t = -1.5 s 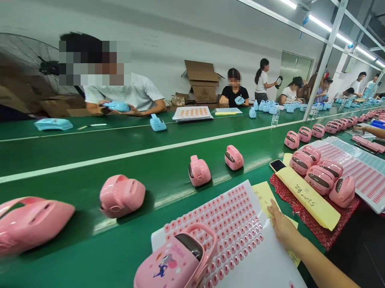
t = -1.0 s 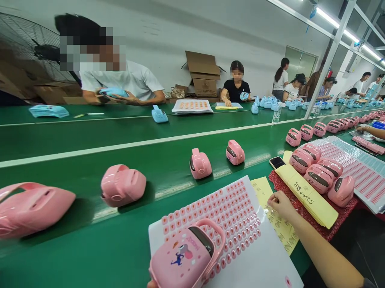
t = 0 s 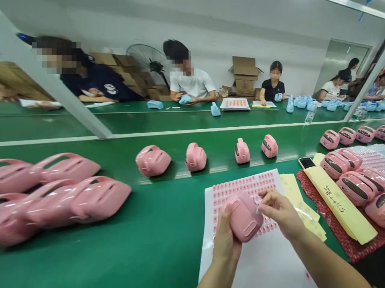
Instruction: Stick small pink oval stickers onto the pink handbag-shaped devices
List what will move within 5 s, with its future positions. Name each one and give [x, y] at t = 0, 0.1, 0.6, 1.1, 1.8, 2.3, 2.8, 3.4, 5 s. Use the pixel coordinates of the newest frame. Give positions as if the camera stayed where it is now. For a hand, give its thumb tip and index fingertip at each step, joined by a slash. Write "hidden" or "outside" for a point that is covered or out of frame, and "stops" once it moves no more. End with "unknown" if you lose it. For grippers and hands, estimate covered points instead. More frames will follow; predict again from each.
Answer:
pink handbag-shaped device: [244, 216] [244, 216] [242, 215] [241, 215] [241, 212] [220, 220] [219, 213] [215, 218] [207, 223]
left hand: [230, 201]/[232, 198] [232, 200]/[231, 197] [232, 200]/[227, 198] [232, 201]/[227, 199] [245, 213]/[231, 198] [197, 221]/[206, 205] [199, 217]/[215, 198] unknown
right hand: [260, 206]/[263, 208] [248, 210]/[251, 212] [247, 209]/[249, 212] [248, 209]/[249, 212] [257, 195]/[254, 196] [254, 181]/[247, 172] [230, 205]/[242, 188] [234, 212]/[227, 198] [249, 178]/[245, 166]

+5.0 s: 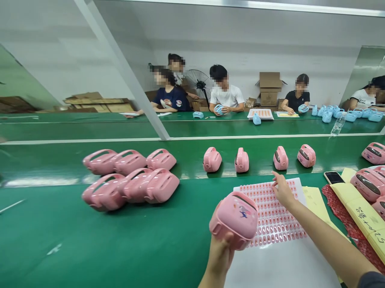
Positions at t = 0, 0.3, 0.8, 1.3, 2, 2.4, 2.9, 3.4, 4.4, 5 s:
pink handbag-shaped device: [235, 219] [250, 230] [254, 229] [255, 234] [273, 237] [275, 223] [269, 152] [280, 155] stops
pink handbag-shaped device: [280, 158] [280, 158] [280, 158] [280, 158] [280, 158] [280, 158] [280, 158] [288, 158] [259, 204] [256, 205]
left hand: [231, 237]/[216, 205] [239, 243]/[231, 206] [249, 256]/[241, 219] [255, 258]/[253, 223] unknown
right hand: [273, 184]/[269, 171] [257, 214]/[248, 185] [260, 217]/[250, 192] [266, 229]/[257, 205] [270, 214]/[266, 191] [279, 205]/[275, 191] [275, 152]/[280, 142] [292, 153]/[293, 146] [317, 204]/[319, 207] [319, 212]/[322, 216]

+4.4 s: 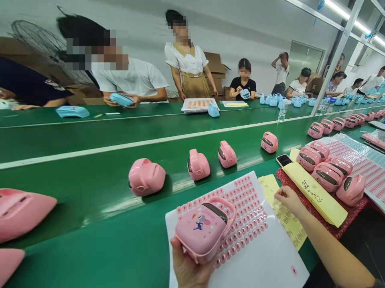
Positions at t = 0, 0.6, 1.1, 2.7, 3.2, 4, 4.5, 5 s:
pink handbag-shaped device: [203, 229] [200, 231] [190, 237] [200, 248] [183, 267] [178, 244] [177, 255] [177, 256]
left hand: [169, 242]/[182, 214] [165, 243]/[178, 218] [157, 242]/[171, 220] [190, 231]/[186, 223] [146, 281]/[147, 258] [149, 251]/[165, 222] [150, 257]/[171, 226] [156, 258]/[175, 229]
right hand: [273, 194]/[276, 196] [277, 200]/[279, 204] [274, 201]/[279, 207] [216, 243]/[211, 250] [223, 193]/[209, 190] [202, 230]/[213, 203] [197, 235]/[215, 205] [209, 230]/[205, 223]

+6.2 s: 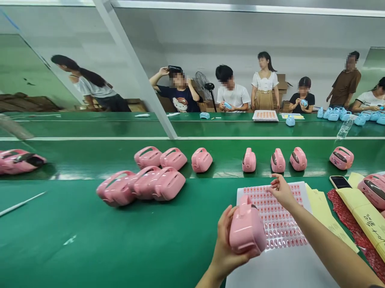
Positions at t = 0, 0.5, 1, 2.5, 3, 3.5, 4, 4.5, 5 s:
pink handbag-shaped device: [247, 228] [261, 234] [265, 238] [338, 151] [320, 156] [330, 154] stops
pink handbag-shaped device: [277, 161] [277, 161] [277, 161] [277, 161] [277, 161] [277, 160] [247, 219] [251, 209] hidden
left hand: [252, 249]/[230, 207] [258, 263]/[254, 223] [264, 268]/[263, 231] unknown
right hand: [269, 188]/[269, 176] [264, 223]/[256, 195] [269, 225]/[254, 198] [347, 156]/[356, 144] [328, 153]/[332, 147] [287, 156]/[292, 153] unknown

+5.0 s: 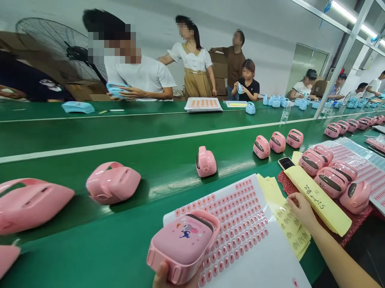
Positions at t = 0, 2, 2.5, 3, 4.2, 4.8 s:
pink handbag-shaped device: hidden hidden [186, 245] [190, 251] [198, 250] [210, 247]
right hand: [288, 201]/[286, 201] [283, 195]/[283, 199] [281, 198]/[281, 202] [281, 199]/[281, 202] [280, 205]/[281, 209] [281, 197]/[281, 201]

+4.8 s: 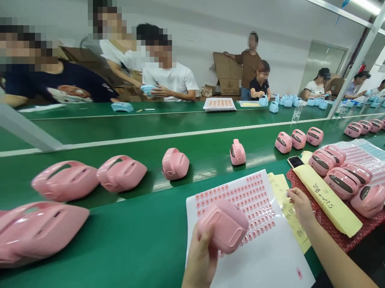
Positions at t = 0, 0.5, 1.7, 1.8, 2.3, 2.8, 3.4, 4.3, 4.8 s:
pink handbag-shaped device: [223, 226] [238, 221] [212, 240] [211, 239] [204, 233] [209, 232] [210, 233] hidden hidden
left hand: [213, 219]/[214, 207] [230, 214]/[222, 199] [197, 246]/[196, 227] [191, 242]/[193, 226] [180, 238]/[197, 219] [186, 235]/[202, 217] [188, 238]/[200, 215] unknown
right hand: [288, 192]/[288, 195] [243, 213]/[245, 215] [252, 181]/[240, 176] [253, 182]/[242, 177] [231, 212]/[237, 194] [225, 223]/[234, 204] [236, 217]/[230, 206] [255, 181]/[240, 172] [252, 177]/[239, 169]

